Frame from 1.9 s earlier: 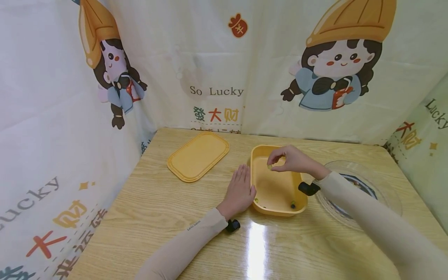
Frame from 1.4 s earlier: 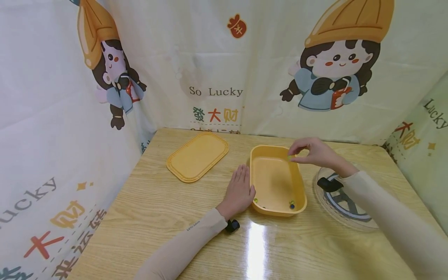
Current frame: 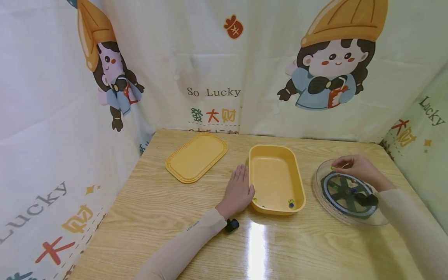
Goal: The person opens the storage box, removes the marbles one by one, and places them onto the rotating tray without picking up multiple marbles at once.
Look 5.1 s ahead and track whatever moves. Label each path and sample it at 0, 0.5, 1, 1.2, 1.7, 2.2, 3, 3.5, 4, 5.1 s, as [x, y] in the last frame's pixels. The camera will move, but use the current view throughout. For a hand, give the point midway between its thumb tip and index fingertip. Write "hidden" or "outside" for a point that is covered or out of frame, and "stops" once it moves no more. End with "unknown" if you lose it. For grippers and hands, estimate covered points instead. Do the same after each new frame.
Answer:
green glass marble: [333, 168] [330, 176] [328, 180] [328, 180] stops
right hand: [335, 169] [333, 178] [331, 181] [331, 182] [335, 173] [313, 162] [268, 186] [259, 194] [257, 200] [260, 198]

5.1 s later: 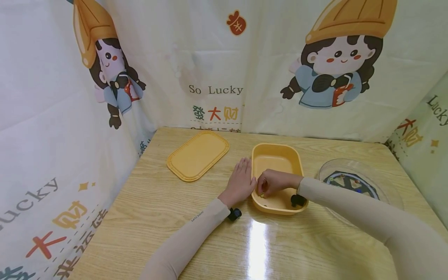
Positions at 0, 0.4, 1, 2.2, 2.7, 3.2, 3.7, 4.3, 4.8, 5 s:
yellow glass marble: [262, 195] [263, 194] [267, 178] [320, 161] [345, 172] [353, 184] [355, 188] stops
right hand: [262, 198] [263, 196] [267, 181] [320, 164] [349, 175] [358, 187] [358, 192] [357, 193] [356, 191] [356, 188]

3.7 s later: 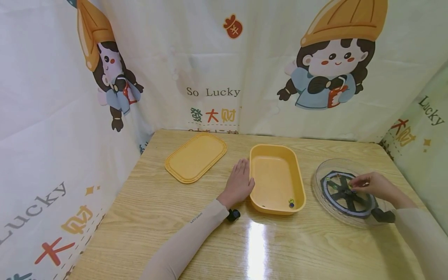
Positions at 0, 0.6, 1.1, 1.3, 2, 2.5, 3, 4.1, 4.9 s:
right hand: [354, 191] [353, 193] [352, 191] [352, 188] [358, 174] [367, 172] [387, 176] [393, 182] [396, 188]

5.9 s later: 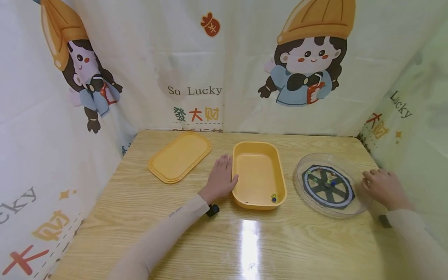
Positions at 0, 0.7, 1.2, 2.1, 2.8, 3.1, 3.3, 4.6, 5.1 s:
yellow-green glass marble: [274, 195] [274, 195] [274, 195] [274, 195] [272, 195] [272, 195] [272, 194] [277, 174] [297, 169]
left hand: [234, 166] [265, 169] [276, 179] [276, 198] [276, 200] [275, 200] [274, 199] [279, 178] [301, 172]

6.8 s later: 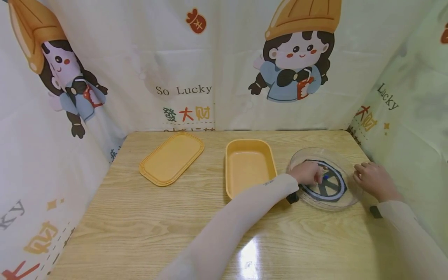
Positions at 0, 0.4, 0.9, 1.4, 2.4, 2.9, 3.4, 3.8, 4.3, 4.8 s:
left hand: [321, 186] [318, 189] [320, 186] [309, 183] [273, 194] [272, 198] [269, 201] [269, 201] [267, 202] [265, 202]

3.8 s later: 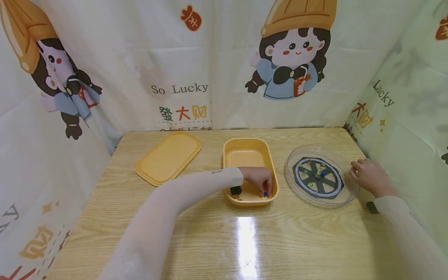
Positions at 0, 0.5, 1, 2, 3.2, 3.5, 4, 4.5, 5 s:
blue glass marble: [265, 194] [264, 194] [263, 195] [263, 186] [298, 164] [305, 165] [325, 171] [336, 188] hidden
left hand: [267, 199] [265, 199] [263, 200] [264, 191] [301, 167] [308, 168] [327, 174] [336, 190] [334, 194]

